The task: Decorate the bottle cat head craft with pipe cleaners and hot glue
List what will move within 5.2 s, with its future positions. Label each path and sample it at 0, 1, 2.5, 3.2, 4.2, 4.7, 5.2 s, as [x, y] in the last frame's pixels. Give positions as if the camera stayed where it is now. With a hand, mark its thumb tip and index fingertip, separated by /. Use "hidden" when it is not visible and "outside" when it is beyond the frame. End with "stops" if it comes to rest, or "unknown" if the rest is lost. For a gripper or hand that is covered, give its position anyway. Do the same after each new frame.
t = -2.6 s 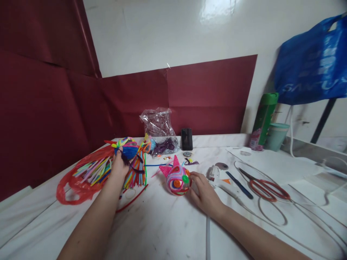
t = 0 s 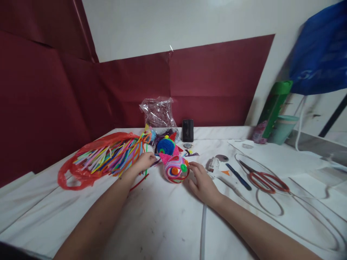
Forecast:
pink bottle cat head: [176, 168] [181, 175] [204, 152] [204, 154] [173, 168] [173, 168] [175, 170]
white hot glue gun: [219, 172] [219, 172] hidden hidden [214, 165] [242, 154] [248, 161]
dark blue pipe cleaner: [156, 163] [156, 163] [142, 159] [145, 166] stops
right hand: [190, 178]/[185, 168] [184, 185]/[188, 159] [215, 151]/[209, 148] [209, 153]/[211, 147] [221, 175]/[218, 171] [251, 162]/[251, 160] [204, 165]/[200, 158]

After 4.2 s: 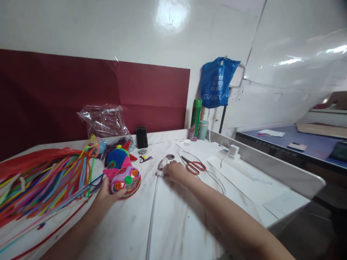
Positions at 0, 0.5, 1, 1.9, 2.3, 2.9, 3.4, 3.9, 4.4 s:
pink bottle cat head: [124, 181] [124, 181] [126, 183] [128, 185] [129, 184] [128, 187] stops
white hot glue gun: [163, 168] [183, 153] [187, 157] stops
left hand: [127, 187]/[120, 174] [127, 188]/[119, 175] [126, 192]/[120, 175] [122, 195]/[123, 178] [127, 196]/[123, 177] [126, 200]/[124, 177] [127, 200]/[125, 177] [130, 194]/[125, 180] [130, 193]/[122, 180]
right hand: [169, 174]/[167, 171] [188, 158]/[188, 156] [153, 169]/[151, 164] [139, 191]/[139, 177] [141, 187]/[142, 187] [162, 155]/[165, 161] [137, 197]/[138, 178] [136, 201]/[134, 181] [134, 201]/[138, 179]

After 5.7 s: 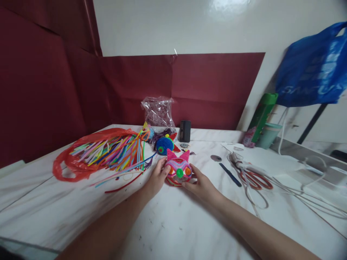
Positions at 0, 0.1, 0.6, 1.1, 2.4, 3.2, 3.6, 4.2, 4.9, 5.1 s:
pink bottle cat head: [178, 170] [178, 170] [177, 169] [177, 169] [177, 168] [175, 165] stops
hot pink pipe cleaner: hidden hidden hidden hidden hidden hidden [208, 168] [209, 165] [184, 162] [196, 169]
orange pipe cleaner: hidden hidden hidden hidden hidden [108, 200] [101, 180] [110, 169] stops
left hand: [170, 166]/[169, 158] [172, 168]/[168, 157] [168, 165]/[166, 158] [162, 161]/[161, 156] unknown
right hand: [182, 183]/[184, 166] [183, 181]/[185, 165] [199, 167]/[196, 166] [187, 182]/[181, 171] [188, 181]/[180, 169] [191, 183]/[190, 188] [183, 191]/[183, 202] [190, 171]/[186, 184] [185, 165]/[185, 169] [183, 163]/[184, 167]

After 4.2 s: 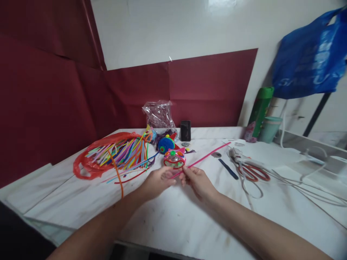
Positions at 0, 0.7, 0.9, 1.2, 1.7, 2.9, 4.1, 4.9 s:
hot pink pipe cleaner: [201, 160] [181, 159] [192, 164] [197, 166] [202, 171] [200, 168] stops
left hand: [169, 177]/[169, 175] [164, 151]/[164, 147] [170, 158]/[168, 154] [170, 159]/[168, 155] [171, 161]/[167, 156] [171, 161]/[168, 153] [171, 163]/[168, 156] [172, 164]/[168, 155]
right hand: [182, 165]/[181, 177] [182, 161]/[182, 165] [181, 160]/[181, 163] [184, 160]/[186, 163] [181, 159]/[185, 164] [182, 162]/[181, 164] stops

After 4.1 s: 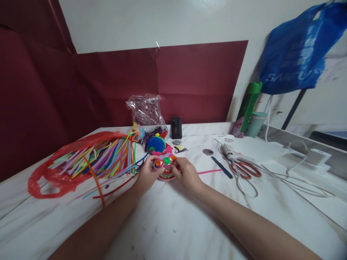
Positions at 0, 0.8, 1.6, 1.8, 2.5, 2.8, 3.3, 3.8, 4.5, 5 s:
pink bottle cat head: [165, 165] [167, 166] [167, 166] [165, 167] [155, 164] [155, 164] [161, 164] [166, 166] stops
hot pink pipe cleaner: [195, 173] [197, 171] [197, 172] [198, 172] [185, 167] [192, 174] [193, 166] [195, 169] [196, 177] [197, 179]
left hand: [163, 168]/[159, 159] [164, 170]/[159, 159] [165, 171]/[161, 159] [165, 170]/[160, 158] [165, 169]/[167, 173] [161, 166]/[162, 170] [165, 170]/[160, 155] [162, 167]/[166, 165] [164, 169]/[165, 167] [163, 170]/[165, 161]

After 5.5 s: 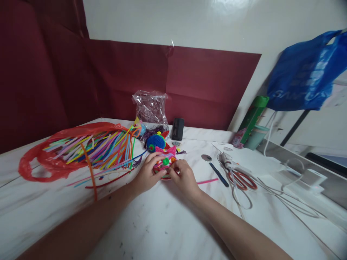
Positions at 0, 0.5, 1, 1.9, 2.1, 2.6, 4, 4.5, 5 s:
hot pink pipe cleaner: [194, 182] [194, 180] [193, 179] [193, 173] [193, 169] [191, 178] [192, 182] [197, 175] [194, 175]
left hand: [162, 169]/[165, 158] [162, 168]/[165, 158] [160, 165]/[160, 158] [155, 160]/[158, 155] [160, 163]/[162, 162] [163, 164]/[161, 169] [164, 172]/[161, 177] [155, 162]/[155, 156] [163, 171]/[162, 152]
right hand: [173, 169]/[173, 173] [171, 169]/[173, 173] [170, 170]/[169, 172] [175, 165]/[171, 166] [175, 163]/[173, 165] [170, 167]/[170, 171] [167, 173]/[165, 180] [174, 164]/[171, 166] [171, 165]/[171, 169]

